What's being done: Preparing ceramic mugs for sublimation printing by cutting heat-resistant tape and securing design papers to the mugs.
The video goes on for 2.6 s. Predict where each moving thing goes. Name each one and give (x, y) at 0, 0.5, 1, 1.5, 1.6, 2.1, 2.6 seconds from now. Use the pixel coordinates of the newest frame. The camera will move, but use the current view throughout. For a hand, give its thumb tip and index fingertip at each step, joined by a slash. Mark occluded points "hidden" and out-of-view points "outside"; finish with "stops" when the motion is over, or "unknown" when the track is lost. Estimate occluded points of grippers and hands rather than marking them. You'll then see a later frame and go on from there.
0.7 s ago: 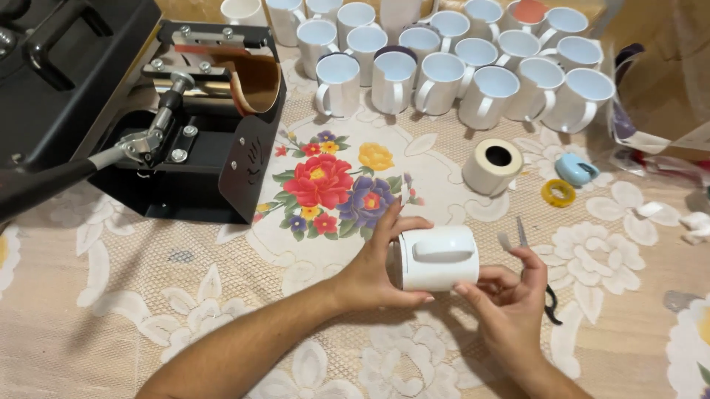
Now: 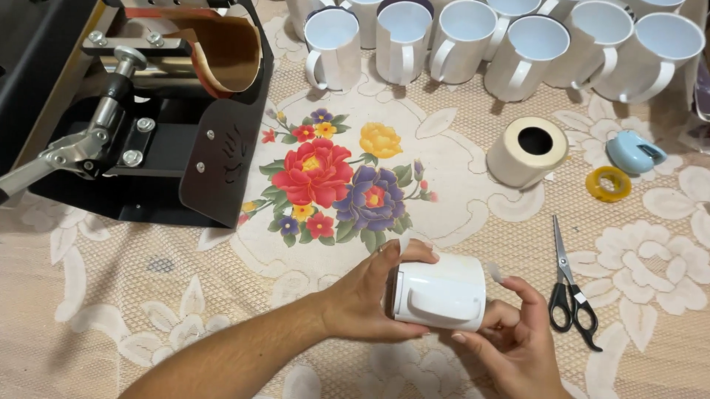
white mug wrapped in design paper: (439, 292) (440, 296) (438, 292) (440, 287) (440, 288) (441, 284) (445, 275)
small piece of tape: (404, 241) (410, 268) (411, 252) (405, 231) (394, 218) (395, 193) (396, 185)
small piece of tape: (495, 272) (501, 267) (501, 265) (530, 260) (531, 257) (535, 242) (537, 226)
left hand: (426, 328)/(397, 244) (432, 341)/(405, 271) (432, 329)/(404, 258) (429, 325)/(396, 234) (426, 324)/(387, 224) (420, 314)/(389, 202) (429, 311)/(389, 196)
right hand: (461, 340)/(499, 282) (474, 339)/(508, 277) (465, 342)/(506, 276) (458, 330)/(527, 274) (458, 332)/(526, 272) (458, 318)/(531, 252) (468, 304)/(532, 239)

